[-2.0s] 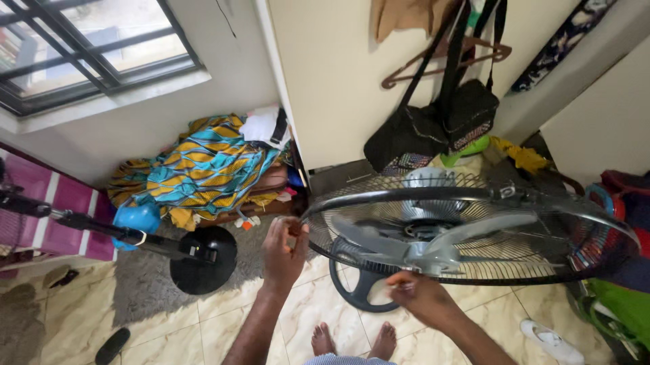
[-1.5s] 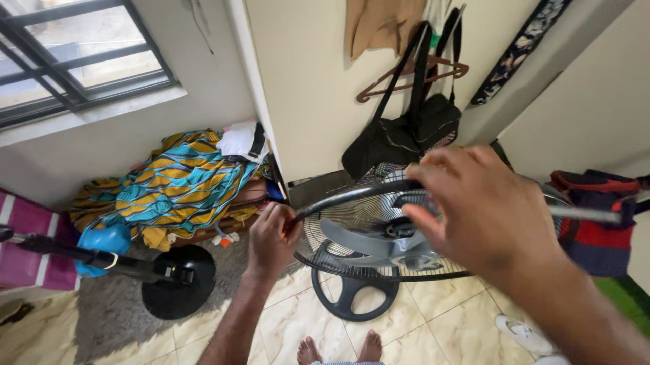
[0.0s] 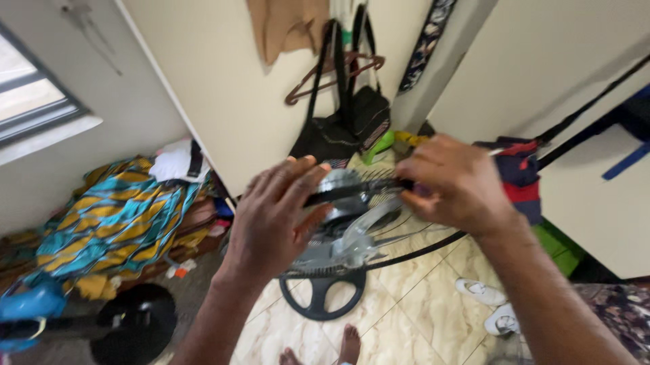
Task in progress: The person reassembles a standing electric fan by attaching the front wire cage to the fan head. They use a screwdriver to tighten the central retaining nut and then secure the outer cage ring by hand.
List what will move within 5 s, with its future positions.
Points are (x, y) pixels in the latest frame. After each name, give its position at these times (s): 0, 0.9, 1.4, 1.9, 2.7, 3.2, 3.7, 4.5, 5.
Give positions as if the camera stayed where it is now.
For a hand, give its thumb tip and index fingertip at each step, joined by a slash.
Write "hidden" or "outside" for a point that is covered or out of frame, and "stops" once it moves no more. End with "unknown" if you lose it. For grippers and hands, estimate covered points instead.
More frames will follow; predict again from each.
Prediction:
purple-handled screwdriver: (418, 185) (476, 190) (492, 200) (513, 199) outside outside outside outside outside
standing fan with grey blades and rear cage: (345, 221) (341, 231) (345, 226) (355, 219) (290, 172) stops
left hand: (324, 211)/(318, 173) (322, 204)/(334, 172) (327, 193)/(347, 162) (326, 199)/(327, 157) outside outside outside outside outside
right hand: (405, 190)/(404, 177) (461, 197)/(475, 187) (465, 196)/(490, 198) (467, 205)/(497, 189) outside outside outside outside outside

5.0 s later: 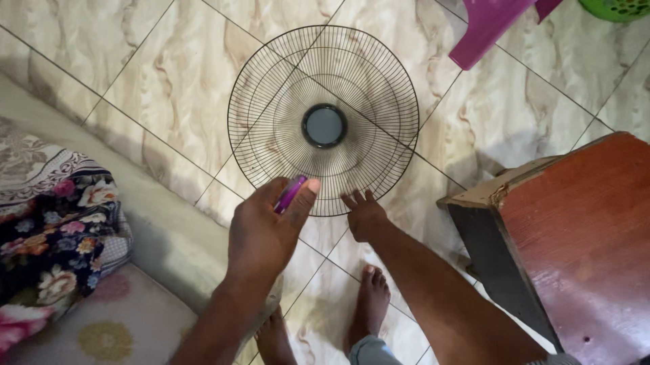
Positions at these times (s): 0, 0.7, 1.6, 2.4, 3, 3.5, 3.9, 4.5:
purple-handled screwdriver: (290, 194) outside hidden hidden hidden outside hidden hidden
left hand: (317, 186)/(302, 201) outside unknown

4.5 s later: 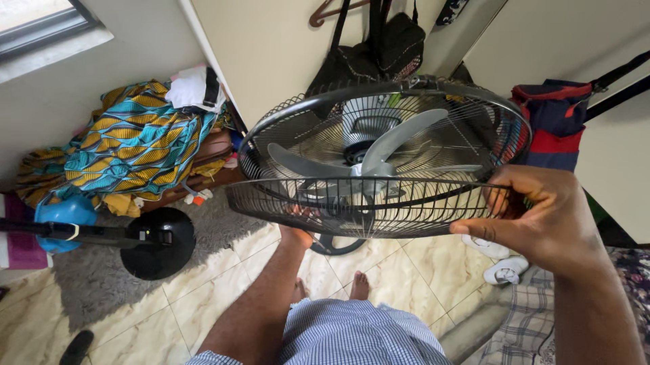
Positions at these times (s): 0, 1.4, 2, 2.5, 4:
round black wire front fan cage: (366, 208) (376, 198) (379, 196) (366, 189) (364, 180)
left hand: (285, 206)/(296, 203) (293, 203)/(307, 198) (295, 203)/(310, 198) (292, 207)/(302, 204) (291, 207)/(309, 196)
right hand: (463, 228)/(485, 216) (467, 206)/(493, 167) (465, 202)/(490, 160) (451, 189)/(505, 146) (466, 161)/(493, 86)

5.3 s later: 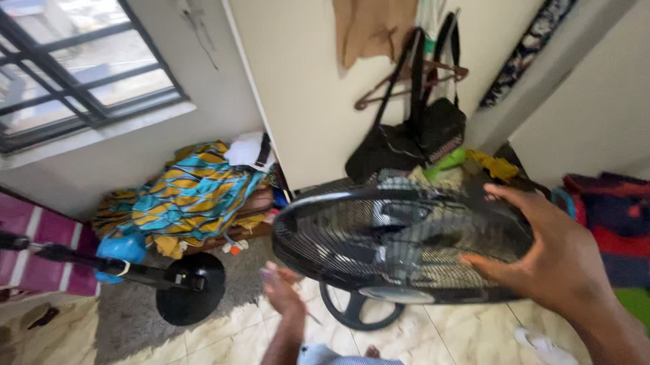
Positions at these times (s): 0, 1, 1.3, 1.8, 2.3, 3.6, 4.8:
round black wire front fan cage: (398, 255) (429, 266) (410, 263) (415, 270) (437, 282) (413, 262) (379, 255)
purple-handled screwdriver: (272, 278) (445, 180) (411, 177) (403, 181) (408, 189) (340, 189) (265, 223)
standing fan with grey blades and rear cage: (401, 215) (435, 224) (408, 226) (419, 236) (428, 242) (406, 220) (386, 224)
left hand: (272, 264)/(267, 264) (448, 254)/(430, 172) (432, 248)/(408, 166) (415, 245)/(392, 165) (429, 265)/(397, 179) (372, 210)/(334, 175) (275, 242)/(278, 224)
right hand: (464, 260)/(492, 184) (467, 268)/(508, 194) (515, 300)/(530, 239) (517, 314)/(519, 254) (521, 312)/(561, 221) (455, 256)/(473, 167) (460, 262)/(476, 183)

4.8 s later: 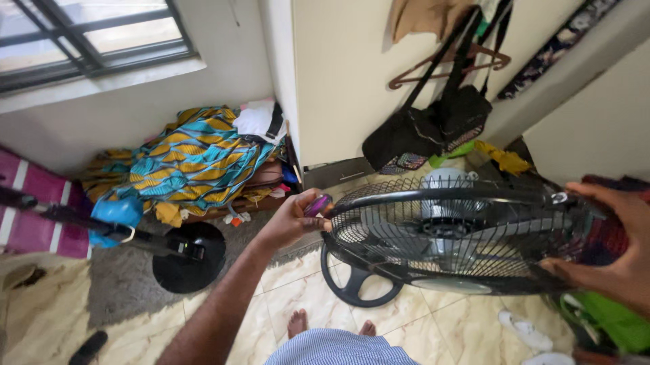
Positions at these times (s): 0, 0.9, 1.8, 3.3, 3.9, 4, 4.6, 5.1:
round black wire front fan cage: (452, 248) (448, 244) (442, 243) (458, 253) (469, 236) stops
purple-handled screwdriver: (318, 206) (312, 217) (301, 227) (306, 232) (311, 232) (310, 232) (311, 225) (317, 227)
standing fan with grey blades and rear cage: (447, 215) (448, 215) (438, 214) (446, 218) (458, 207) stops
left hand: (331, 226)/(330, 207) (322, 237)/(324, 217) (308, 226)/(312, 220) (312, 235)/(316, 234) (326, 237)/(327, 223) (326, 235)/(329, 220) (320, 230)/(324, 226) (326, 246)/(328, 227)
right hand: (543, 262)/(574, 182) (529, 253)/(614, 193) (519, 257)/(607, 238) (395, 281)/(442, 272) (353, 248)/(347, 182) (352, 245)/(347, 185) (355, 245)/(347, 189) (355, 250)/(346, 194)

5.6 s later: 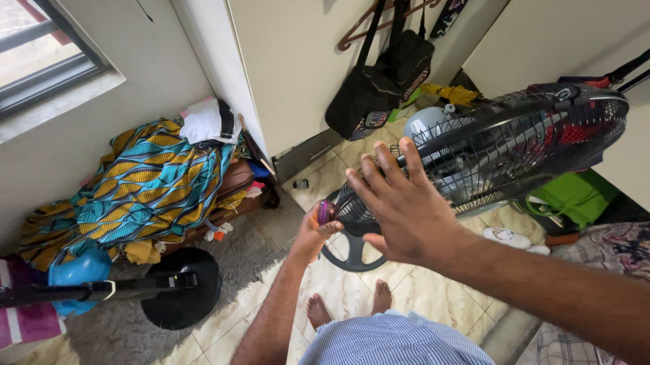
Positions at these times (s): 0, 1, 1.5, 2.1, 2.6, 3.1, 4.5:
round black wire front fan cage: (487, 170) (490, 173) (498, 189) (471, 195) (467, 212) (460, 276) outside
purple-handled screwdriver: (325, 212) (323, 218) (324, 234) (321, 243) (315, 267) outside outside
standing fan with grey blades and rear cage: (454, 149) (457, 151) (463, 156) (459, 160) (360, 151) stops
left hand: (342, 225)/(334, 212) (342, 225)/(335, 217) (336, 230)/(335, 227) (344, 239)/(322, 228) (343, 263)/(321, 262) (343, 361)/(312, 355) outside
right hand: (368, 236)/(350, 165) (383, 224)/(356, 173) (400, 233)/(365, 211) (562, 186)/outside (582, 175)/(637, 117) (555, 235)/(566, 194) outside

